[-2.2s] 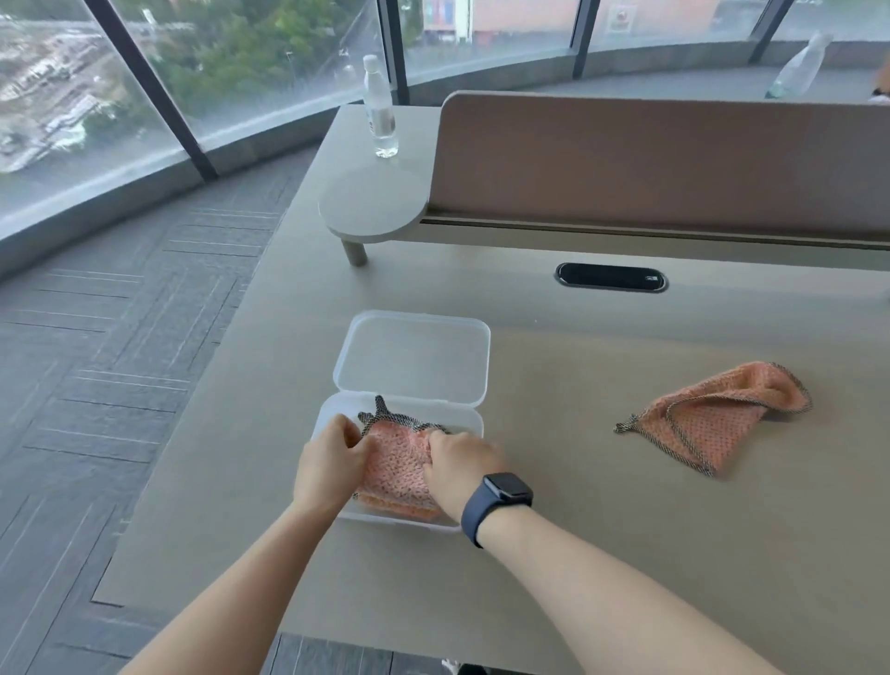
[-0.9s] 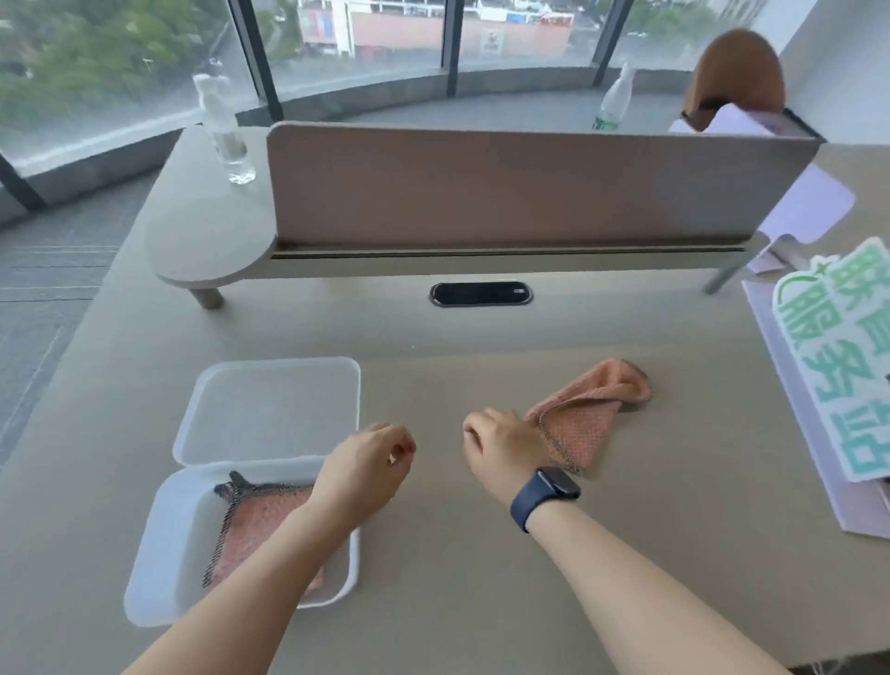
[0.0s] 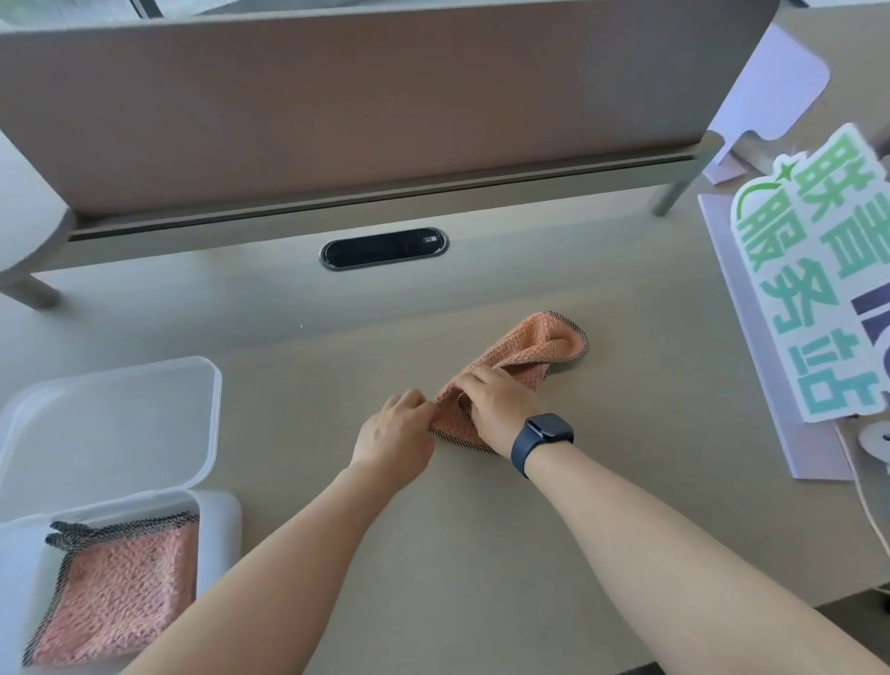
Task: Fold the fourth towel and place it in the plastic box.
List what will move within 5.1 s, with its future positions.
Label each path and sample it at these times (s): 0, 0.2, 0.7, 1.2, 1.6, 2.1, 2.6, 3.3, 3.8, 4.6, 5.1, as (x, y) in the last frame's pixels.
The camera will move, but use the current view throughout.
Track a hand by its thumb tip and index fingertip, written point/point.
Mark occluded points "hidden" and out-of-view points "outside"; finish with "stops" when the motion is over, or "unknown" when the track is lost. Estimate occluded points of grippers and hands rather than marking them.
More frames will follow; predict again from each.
orange towel with dark trim: (512, 369) (512, 368) (486, 384) (392, 331) (395, 411) (412, 476) (418, 451) (419, 445) (420, 445) (419, 470) (420, 471)
left hand: (424, 431)/(431, 416) (421, 429)/(426, 426) (393, 432)/(398, 430) (248, 324)/(252, 299) (255, 454)/(287, 438) (318, 526)/(330, 525) (312, 449)/(326, 448) (330, 415)/(319, 414) (345, 437)/(364, 427) (388, 545)/(392, 535) (402, 592)/(401, 554)
right hand: (483, 403)/(461, 388) (489, 404)/(484, 405) (520, 368)/(517, 372) (515, 276)/(511, 285) (512, 398)/(520, 413) (506, 485)/(517, 495) (486, 398)/(485, 411) (496, 397)/(498, 392) (431, 473)/(426, 461) (462, 491)/(437, 464) (473, 561)/(454, 543)

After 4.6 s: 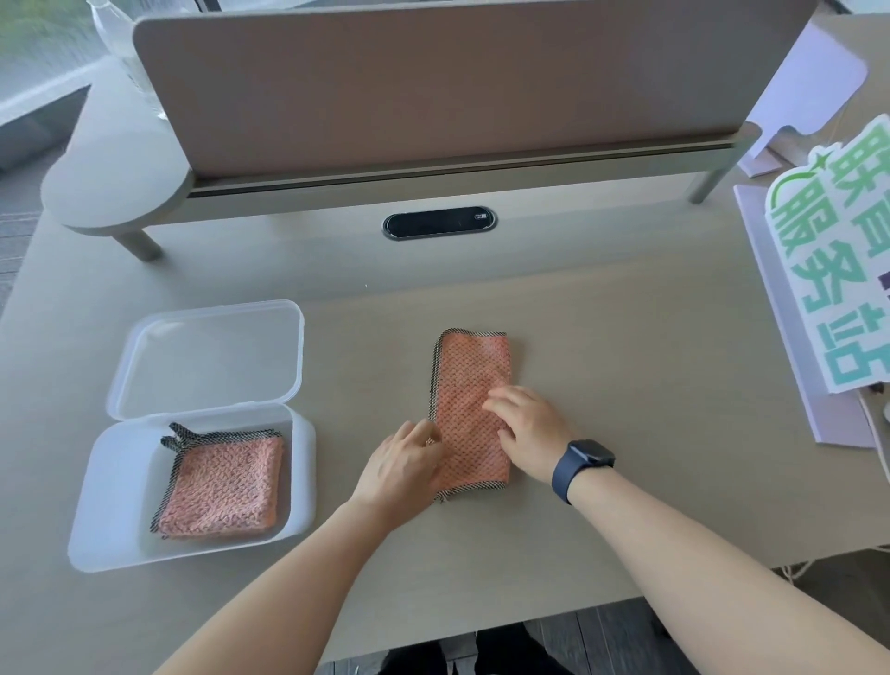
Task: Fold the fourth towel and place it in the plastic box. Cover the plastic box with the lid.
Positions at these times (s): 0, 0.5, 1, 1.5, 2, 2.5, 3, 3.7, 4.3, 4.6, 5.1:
orange towel with dark trim: (470, 409) (472, 410) (479, 409) (490, 407) (489, 402) (489, 400) (489, 404) (366, 418) (192, 490) (203, 490) (206, 491)
left hand: (444, 467)/(447, 461) (455, 507)/(454, 478) (443, 486)/(450, 482) (465, 408)/(465, 413) (455, 370)/(452, 391) (457, 374)/(437, 385) (455, 401)/(449, 400) (318, 418)/(303, 410) (146, 470)/(135, 467) (159, 468)/(147, 471) (169, 517)/(192, 461)
right hand: (508, 430)/(487, 406) (517, 489)/(501, 473) (518, 468)/(513, 462) (523, 398)/(514, 394) (521, 367)/(522, 378) (521, 366)/(527, 379) (516, 394)/(527, 399) (404, 400)/(411, 402) (236, 457)/(239, 463) (250, 460)/(250, 459) (238, 496)/(250, 460)

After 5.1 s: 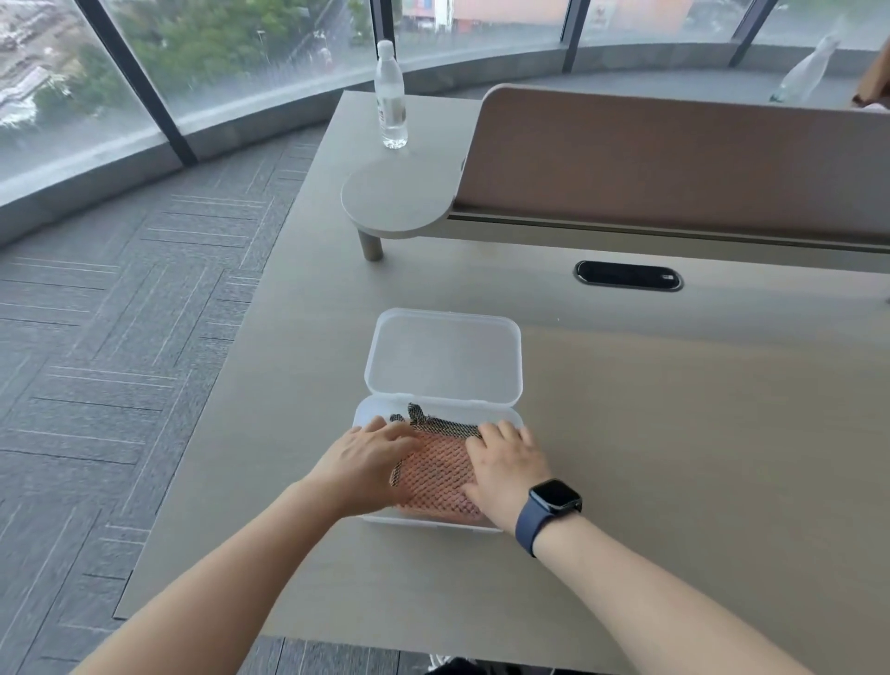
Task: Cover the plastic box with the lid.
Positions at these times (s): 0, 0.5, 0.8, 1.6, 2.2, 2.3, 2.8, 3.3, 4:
translucent plastic box lid: (445, 356) (445, 356) (446, 356) (448, 341) (442, 369) (441, 376) (435, 413) (433, 452) (433, 457)
left hand: (410, 484)/(425, 440) (375, 399)/(377, 389) (362, 370)/(360, 367) (364, 353)/(372, 354) (324, 355)/(361, 368) (325, 365)/(359, 374) (318, 407)/(346, 408) (334, 454)/(350, 439) (341, 470)/(352, 445)
right hand: (463, 482)/(473, 452) (517, 401)/(511, 397) (528, 390)/(521, 386) (532, 365)/(526, 388) (551, 374)/(523, 389) (548, 383)/(523, 397) (530, 446)/(521, 422) (507, 523)/(524, 459) (505, 527)/(526, 466)

